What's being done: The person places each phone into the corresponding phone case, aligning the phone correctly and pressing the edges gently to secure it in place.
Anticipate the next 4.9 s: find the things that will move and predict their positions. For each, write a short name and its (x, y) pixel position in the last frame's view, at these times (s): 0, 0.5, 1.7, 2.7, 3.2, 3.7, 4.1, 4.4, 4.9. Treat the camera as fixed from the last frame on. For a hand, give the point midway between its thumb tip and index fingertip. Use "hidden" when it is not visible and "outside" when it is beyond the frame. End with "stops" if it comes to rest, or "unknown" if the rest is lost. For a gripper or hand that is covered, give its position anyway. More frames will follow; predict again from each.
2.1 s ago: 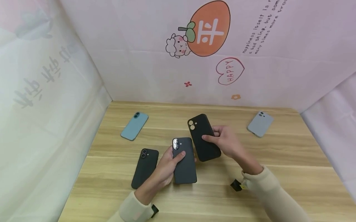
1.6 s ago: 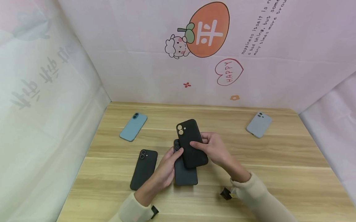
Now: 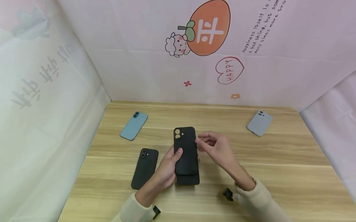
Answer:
dark gray phone: (187, 164) (191, 172) (193, 175) (193, 176) (190, 172) (187, 169) (188, 169) (188, 170) (189, 174)
black phone case: (186, 151) (192, 162) (194, 171) (193, 175) (190, 172) (187, 169) (188, 169) (188, 170) (189, 174)
left hand: (187, 144) (195, 153) (199, 160) (198, 162) (196, 159) (191, 157) (192, 157) (193, 157) (195, 162)
right hand: (200, 140) (198, 132) (192, 144) (190, 149) (192, 148) (197, 149) stops

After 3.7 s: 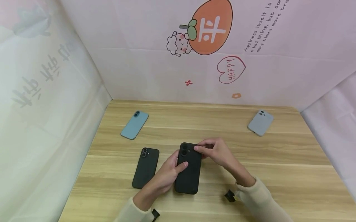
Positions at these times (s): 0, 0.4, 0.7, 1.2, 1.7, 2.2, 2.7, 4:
dark gray phone: (188, 168) (189, 169) (189, 170) (190, 173) (193, 178) (193, 178) (191, 176) (192, 161)
black phone case: (188, 168) (189, 169) (189, 170) (190, 173) (193, 178) (193, 178) (191, 176) (192, 161)
left hand: (193, 157) (193, 157) (194, 157) (197, 161) (200, 167) (199, 167) (197, 165) (191, 163)
right hand: (198, 149) (199, 149) (200, 150) (200, 149) (196, 152) (195, 153) (195, 151) (204, 142)

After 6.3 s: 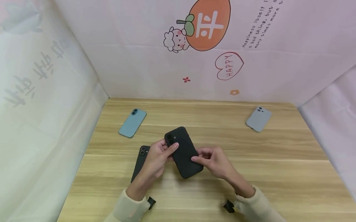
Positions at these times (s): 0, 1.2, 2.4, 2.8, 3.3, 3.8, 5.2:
right hand: (195, 159) (200, 154) (205, 153) (207, 150) (207, 149) (201, 155) (201, 162)

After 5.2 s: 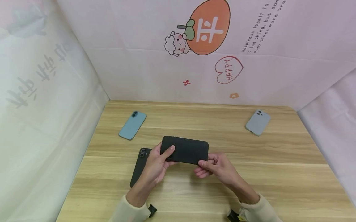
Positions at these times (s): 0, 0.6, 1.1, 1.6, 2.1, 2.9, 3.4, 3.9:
dark gray phone: (184, 150) (186, 155) (190, 169) (190, 163) (189, 168) (185, 174) stops
black phone case: (184, 150) (186, 155) (190, 169) (190, 163) (189, 168) (185, 174) stops
left hand: (178, 143) (180, 146) (189, 156) (189, 156) (187, 167) (185, 171) (182, 169) (181, 166)
right hand: (200, 165) (202, 161) (196, 165) (199, 162) (200, 169) (196, 174) stops

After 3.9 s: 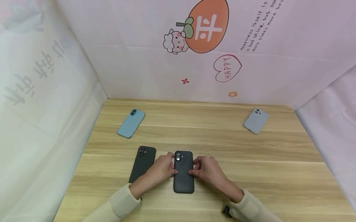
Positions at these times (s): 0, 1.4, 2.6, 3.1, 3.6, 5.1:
light blue phone: (131, 123) (132, 123) (133, 123) (134, 122) (132, 121) (176, 138)
pale blue phone case: (256, 121) (256, 120) (256, 124) (252, 123) (251, 123) (202, 122)
left hand: (179, 164) (132, 126) (135, 124) (136, 121) (134, 115) (179, 130)
right hand: (194, 170) (259, 120) (260, 125) (258, 120) (256, 121) (205, 119)

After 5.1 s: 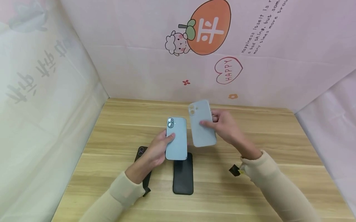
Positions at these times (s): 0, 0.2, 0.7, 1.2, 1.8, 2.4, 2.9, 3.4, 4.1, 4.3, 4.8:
light blue phone: (176, 139) (178, 140) (181, 141) (182, 144) (181, 142) (183, 146) (185, 150) stops
pale blue phone case: (202, 123) (198, 125) (188, 128) (183, 132) (180, 132) (183, 138) (187, 143) (187, 144) (188, 147) (187, 150) (187, 152)
left hand: (179, 131) (180, 131) (181, 129) (183, 130) (181, 130) (184, 135) (188, 138) (189, 139) stops
right hand: (205, 120) (200, 121) (191, 125) (185, 128) (188, 126) (197, 115) (190, 120) (191, 122) (191, 125) (191, 127) (191, 129)

